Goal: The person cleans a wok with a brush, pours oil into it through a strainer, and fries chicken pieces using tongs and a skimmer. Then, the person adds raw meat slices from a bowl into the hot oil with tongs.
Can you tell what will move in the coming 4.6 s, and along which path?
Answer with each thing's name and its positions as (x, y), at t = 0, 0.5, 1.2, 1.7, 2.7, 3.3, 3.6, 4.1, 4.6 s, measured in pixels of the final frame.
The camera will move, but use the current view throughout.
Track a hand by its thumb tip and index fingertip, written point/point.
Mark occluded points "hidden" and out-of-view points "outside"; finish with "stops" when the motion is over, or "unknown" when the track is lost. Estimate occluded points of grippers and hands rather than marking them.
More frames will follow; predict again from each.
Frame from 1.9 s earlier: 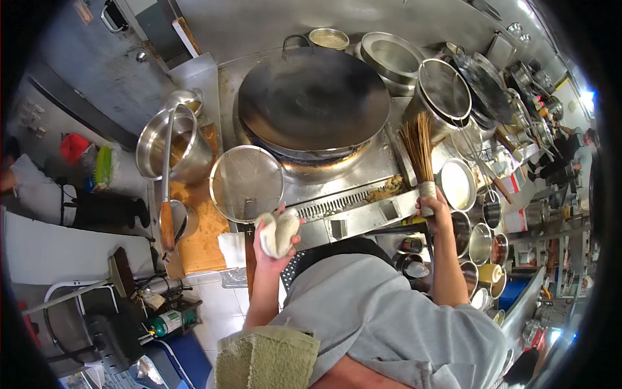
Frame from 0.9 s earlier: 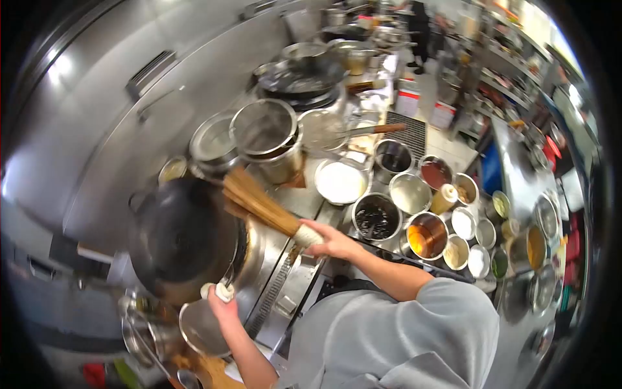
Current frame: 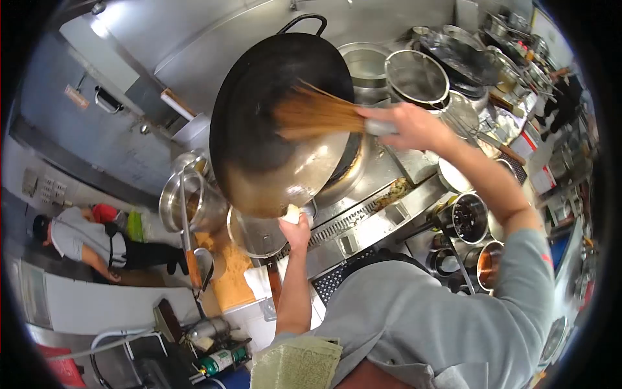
large black wok: (282, 126) (276, 124) (298, 121) (293, 137) (295, 130) (294, 129) (295, 130) (298, 129) (301, 131)
bamboo wok brush: (332, 117) (374, 97) (344, 106) outside (292, 108) (274, 138) (318, 67) (336, 61) (356, 95)
white cloth: (294, 214) (294, 212) (303, 210) (310, 198) (306, 184) stops
left hand: (301, 213)/(287, 205) (299, 207)/(286, 201) (311, 212)/(295, 209) (311, 190)/(311, 186) (304, 175)/(307, 174) (304, 175)/(307, 175) (303, 174)/(307, 174) stops
right hand: (387, 138)/(362, 111) (431, 128)/(404, 94) (380, 132)/(361, 109) outside (301, 121)/(301, 106) (292, 145)/(287, 134) (337, 90)/(328, 80) (356, 74)/(349, 64) (384, 119)/(382, 98)

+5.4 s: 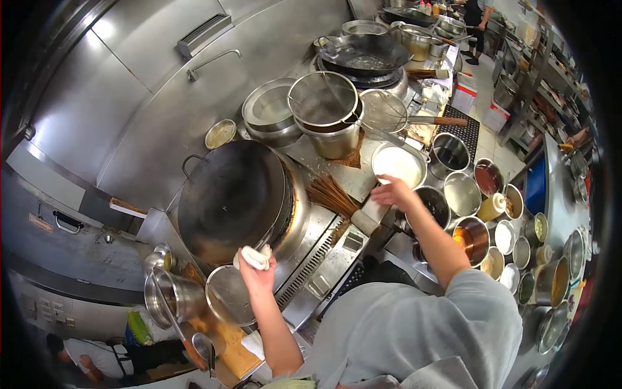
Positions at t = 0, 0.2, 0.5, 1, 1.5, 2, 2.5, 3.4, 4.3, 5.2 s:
white cloth: (255, 258) (278, 282) (308, 207) (313, 138) (309, 140) (266, 134) (139, 272) (139, 280) (134, 236) (164, 193)
mesh strainer with metal handle: (323, 99) (324, 98) (334, 51) (385, 63) (387, 70) (378, 68) (250, 133) (217, 204) (217, 195) (229, 208)
steel oil pot: (330, 126) (330, 126) (330, 126) (330, 119) (331, 123) (311, 115) (182, 211) (174, 260) (171, 237) (184, 227)
left hand: (239, 252)/(249, 246) (270, 274)/(272, 266) (306, 199)/(305, 192) (319, 127)/(319, 135) (312, 134)/(313, 136) (273, 128)/(273, 129) (138, 257)/(139, 258) (143, 274)/(145, 277) (139, 232)/(133, 235) (163, 200)/(159, 199)
right hand: (386, 173)/(376, 177) (413, 135)/(400, 136) (410, 132)/(400, 118) (428, 142)/(422, 135) (437, 147)/(432, 140) (439, 148)/(433, 141) (371, 164)/(352, 158) (330, 202)/(308, 206) (317, 204)/(293, 206) (325, 226)/(305, 224)

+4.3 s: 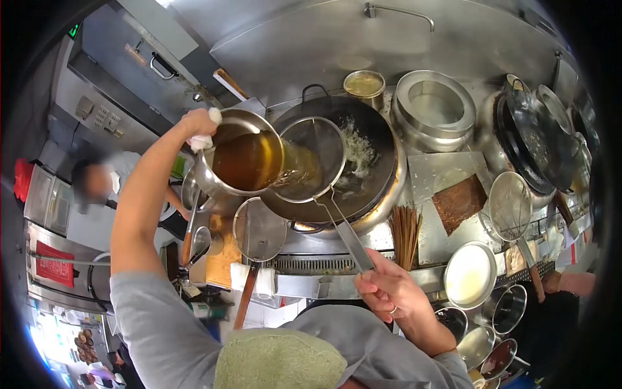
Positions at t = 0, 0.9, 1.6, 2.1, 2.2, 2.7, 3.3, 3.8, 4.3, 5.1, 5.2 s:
white cloth: (205, 131) (259, 113) hidden hidden hidden (195, 106) (430, 136) (444, 186) (235, 287) (230, 290) (244, 290)
mesh strainer with metal handle: (306, 159) (311, 173) (320, 175) (320, 174) (320, 173) (317, 172) (311, 166) (313, 165) (317, 111) (281, 100) (281, 73)
steel oil pot: (239, 156) (256, 158) (248, 160) (248, 161) (248, 162) (242, 127) (464, 142) (468, 172) stops
left hand: (211, 132)/(205, 128) (252, 121)/(251, 115) (269, 121)/(267, 115) (268, 122)/(265, 115) (264, 122)/(261, 115) (198, 112)/(201, 99) (436, 135)/(434, 130) (453, 176)/(449, 179) (230, 284)/(256, 272) (231, 289)/(246, 285) (247, 291)/(263, 287)
right hand: (368, 279)/(352, 252) (356, 293)/(350, 265) (360, 293)/(360, 263) (361, 293)/(358, 263) (361, 294)/(358, 264) (380, 292)/(370, 270) (374, 293)/(368, 269) (376, 287)/(371, 269) (366, 215)/(370, 199) (294, 110)/(292, 106) (315, 106)/(310, 96)

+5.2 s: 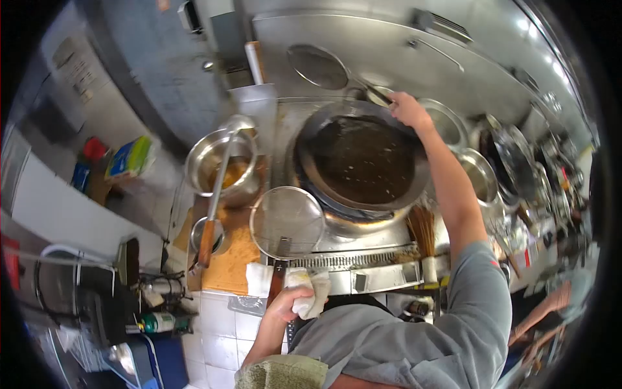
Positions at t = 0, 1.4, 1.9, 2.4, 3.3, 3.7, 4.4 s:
white cloth: (308, 291) (367, 214) (367, 214) (347, 274) (326, 278) (330, 291) (330, 291)
mesh strainer with metal handle: (318, 67) (480, 174) stops
left hand: (308, 291)/(319, 285) (364, 198)/(370, 203) (364, 197)/(371, 203) (357, 273)/(356, 265) (338, 279)/(327, 262) (359, 364)/(375, 351) (331, 362)/(331, 355)
right hand: (394, 107)/(387, 98) (505, 255)/(497, 249) (501, 254)/(492, 247) (437, 321)/(427, 317) outside outside outside

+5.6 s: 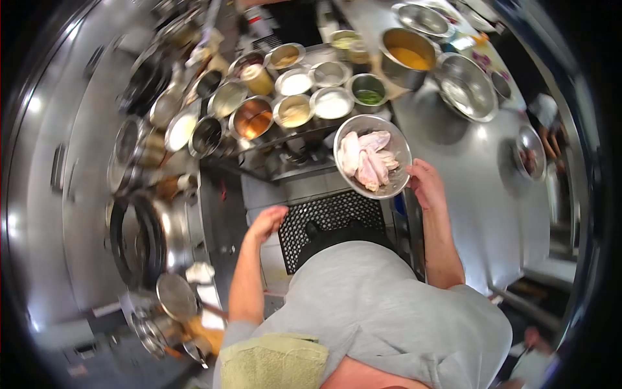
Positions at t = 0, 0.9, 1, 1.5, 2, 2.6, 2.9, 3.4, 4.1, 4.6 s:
steel bowl of chicken: (372, 157) (182, 300) (184, 314) (228, 368) (217, 337) (172, 296) (165, 295) (162, 294) (158, 296) (157, 303)
metal tongs: (195, 354) (195, 354) (195, 354) (175, 317) (165, 299) (142, 210) (150, 195) (175, 223) (137, 276) (135, 294)
chicken wing piece: (377, 166) (190, 288) (190, 300) (243, 366) (236, 339) (190, 299) (184, 293) (182, 290) (175, 285) (162, 292)
chicken wing piece: (350, 153) (194, 312) (198, 322) (227, 354) (218, 322) (182, 304) (177, 304) (176, 303) (170, 303) (168, 308)
left hand: (284, 212)/(288, 211) (182, 308)/(186, 312) (191, 329)/(194, 333) (263, 355)/(264, 354) (251, 331)/(252, 329) (203, 308)/(201, 306) (194, 312)/(193, 308) (190, 307)/(188, 302) (185, 305)/(182, 302) (181, 306)/(178, 305)
right hand: (409, 166)/(409, 171) (173, 266)/(178, 263) (167, 276)/(176, 277) (167, 319)/(178, 326) (158, 300)/(168, 309) (158, 201)/(161, 201) (172, 188)/(170, 177) (192, 214)/(191, 205) (150, 250)/(145, 248) (143, 265)/(142, 262)

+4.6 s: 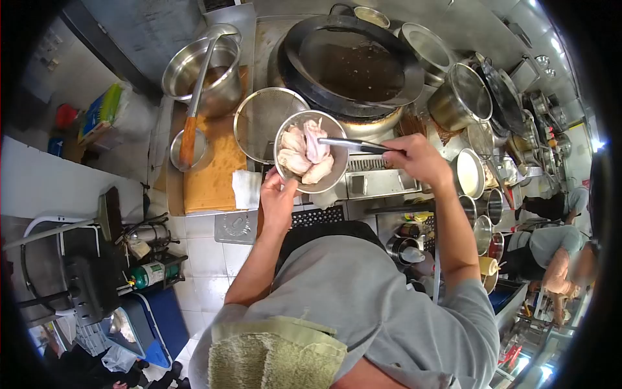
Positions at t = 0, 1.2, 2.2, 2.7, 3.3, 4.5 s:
steel bowl of chicken: (311, 152) (355, 166) (338, 141) (326, 164) (364, 152) (332, 164)
metal tongs: (360, 146) (460, 46) (433, 59) (378, 54) (437, 135) (438, 27)
chicken wing piece: (314, 142) (361, 70) stops
chicken wing piece: (294, 161) (329, 181) (376, 47) (349, 78) (360, 75) (360, 75)
chicken wing piece: hidden (331, 149) (321, 127) (306, 150) (371, 136) (391, 60)
left hand: (295, 181)/(297, 175) (339, 203)/(341, 193) (319, 172)/(323, 166) (314, 198)/(316, 188) (343, 187)/(345, 184) (321, 203)/(320, 188)
right hand: (388, 154)/(387, 147) (456, 47)/(453, 37) (440, 62)/(436, 49) (388, 57)/(390, 49) (431, 124)/(424, 115) (442, 34)/(439, 27)

